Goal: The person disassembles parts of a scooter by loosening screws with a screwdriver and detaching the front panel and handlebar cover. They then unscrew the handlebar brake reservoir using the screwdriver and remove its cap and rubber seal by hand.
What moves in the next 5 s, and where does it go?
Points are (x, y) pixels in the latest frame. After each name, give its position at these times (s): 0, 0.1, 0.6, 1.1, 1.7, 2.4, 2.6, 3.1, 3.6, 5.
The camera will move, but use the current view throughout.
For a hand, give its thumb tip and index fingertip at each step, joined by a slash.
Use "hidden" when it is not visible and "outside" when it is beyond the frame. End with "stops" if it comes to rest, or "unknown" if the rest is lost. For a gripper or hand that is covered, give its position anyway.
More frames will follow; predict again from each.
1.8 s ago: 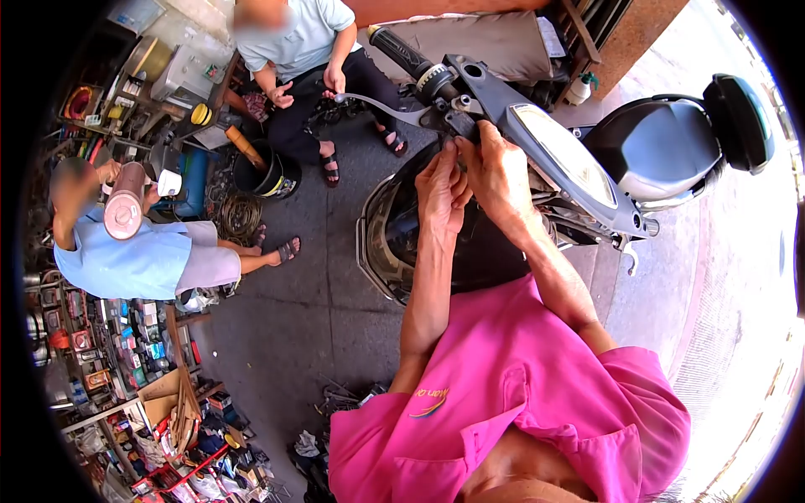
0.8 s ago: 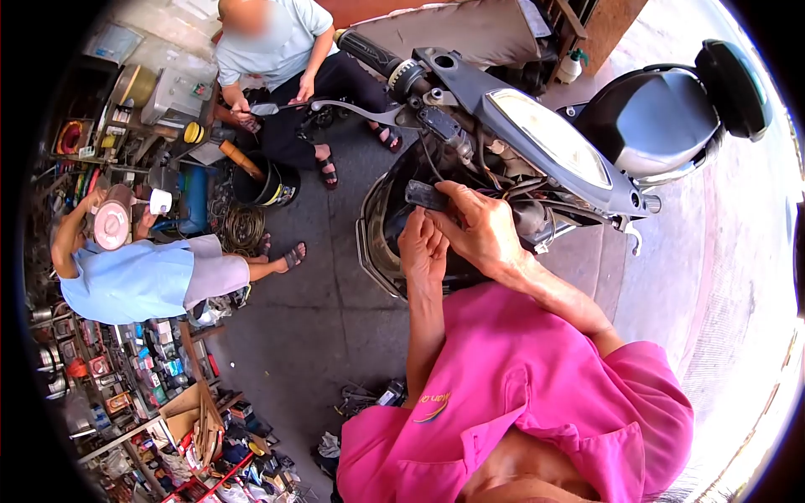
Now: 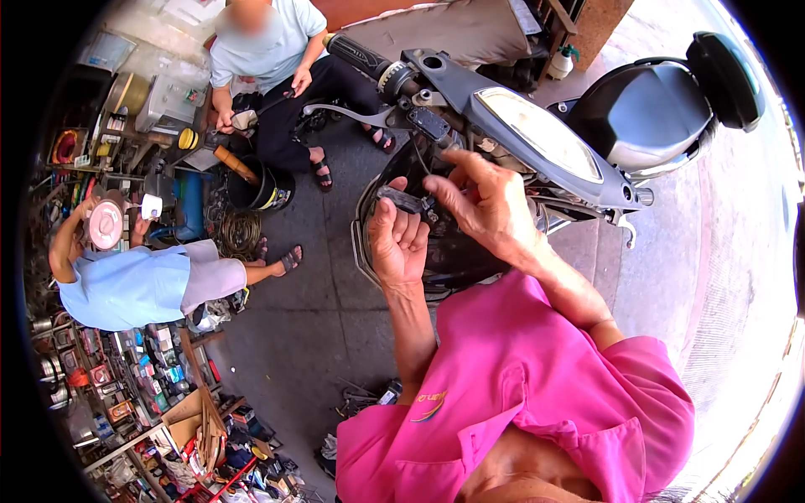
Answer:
black rectangular reservoir cap: (400, 200) (391, 205) (402, 234) (396, 226) (413, 213) (411, 219) (410, 221) (409, 226) (410, 226) (418, 229)
blue-grey plastic diaphragm plate: (429, 123) (429, 123) (418, 122) (417, 132) (416, 145) (418, 185) (415, 189) (403, 216) (403, 218) (416, 221)
left hand: (379, 203)/(402, 181) (369, 208)/(394, 190) (383, 229)/(403, 220) (376, 221)/(398, 212) (392, 210)/(416, 198) (408, 193)/(431, 179) (402, 196)/(429, 185) (384, 212)/(409, 203) (386, 212)/(411, 207) (402, 218)/(425, 214)
right hand: (434, 187)/(446, 160) (439, 162)/(450, 138) (436, 138)/(449, 140) (430, 139)/(438, 131) (434, 173)/(446, 169) (435, 216)/(433, 199) (431, 219)/(430, 203) (436, 137)/(449, 133) (439, 137)/(444, 136) (467, 227)/(472, 220)

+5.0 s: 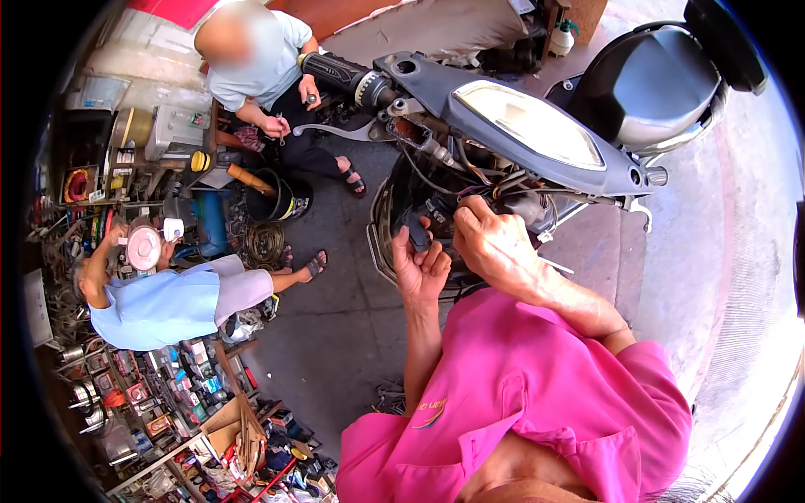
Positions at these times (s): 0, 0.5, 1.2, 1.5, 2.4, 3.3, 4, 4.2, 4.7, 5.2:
black rectangular reservoir cap: (419, 236) (445, 233) (464, 233) (473, 222) hidden (580, 282) (607, 302) (617, 306) (608, 302) (619, 301)
blue-grey plastic diaphragm plate: (415, 229) (442, 227) (462, 227) (473, 217) (473, 228) (586, 265) (610, 278) (613, 280) (611, 282) (623, 277)
black rubber reservoir seal: hidden hidden hidden (492, 197) (477, 225) (588, 263) (613, 276) (616, 279) (607, 279) (620, 276)
red-handled screwdriver: (551, 264) (592, 258) hidden hidden hidden (635, 310) (644, 315) (642, 315) (646, 312) (653, 303)
left hand: (402, 227)/(425, 220) (430, 223)/(452, 217) (446, 223)/(467, 215) (456, 210)/(473, 202) (458, 224)/(478, 227) (566, 255)/(587, 264) (589, 280)/(601, 295) (606, 286)/(614, 292) (603, 280)/(605, 290) (618, 283)/(618, 284)
right hand: (463, 233)/(467, 225) (511, 228)/(514, 218) (520, 219)/(521, 203) (513, 222)/(515, 208) (476, 258)/(487, 250) (596, 273)/(594, 241) (620, 278)/(618, 266) (619, 278)/(616, 265) (623, 280)/(618, 266) (636, 270)/(632, 260)

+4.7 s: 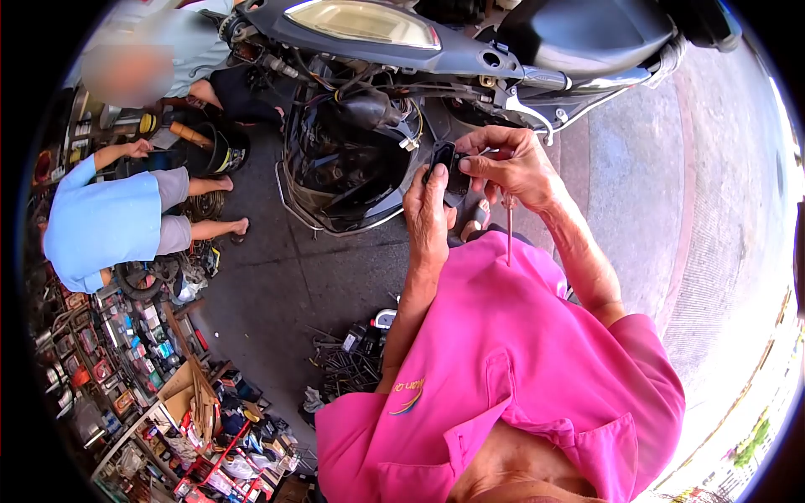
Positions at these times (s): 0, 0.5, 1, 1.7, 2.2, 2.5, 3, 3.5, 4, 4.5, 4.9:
black rectangular reservoir cap: (454, 195) (473, 189) (455, 212) (470, 175) (493, 169) (466, 184) (426, 206) (456, 223) (456, 166) (439, 143) (436, 141)
blue-grey plastic diaphragm plate: (450, 167) (466, 161) (467, 169) (491, 167) (473, 175) (462, 177) (446, 180) (480, 188) hidden hidden hidden
black rubber reservoir seal: (444, 163) (459, 158) (460, 167) (487, 167) (469, 175) (460, 179) (446, 185) (481, 192) hidden hidden hidden
red-handled screwdriver: (509, 209) (515, 193) (520, 199) (545, 199) (525, 208) (520, 220) (492, 228) (525, 232) (494, 191) (479, 167) (530, 192)
left hand: (439, 166)/(450, 181) (461, 168)/(471, 176) (453, 187)/(466, 181) (428, 157)/(464, 167) (438, 162)/(463, 148) (448, 178)/(459, 166) (376, 216)/(412, 194) (391, 238)/(411, 226) (425, 256)/(428, 253) (449, 212)/(455, 206) (427, 142)/(443, 140)
right hand: (461, 160)/(459, 148) (476, 145)/(472, 136) (470, 155)/(464, 143) (491, 151)/(484, 148) (474, 160)/(472, 163) (462, 180)/(463, 185) (446, 188)/(442, 177) (479, 192)/(480, 181) (467, 161)/(472, 166) (452, 141)/(458, 141) (501, 166)/(503, 160)

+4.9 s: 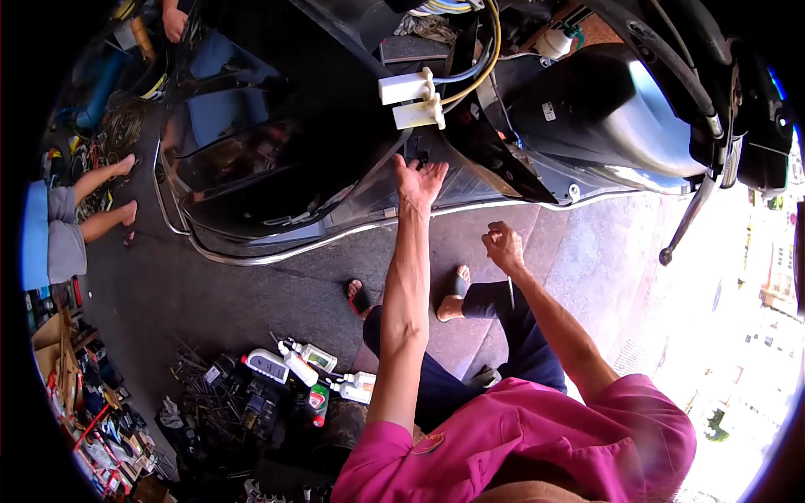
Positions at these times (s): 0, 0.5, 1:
left hand: (393, 156)/(416, 163) (327, 326)/(346, 320) (111, 326)/(120, 310)
right hand: (484, 234)/(489, 225) (475, 272)/(475, 262) (535, 339)/(542, 348)

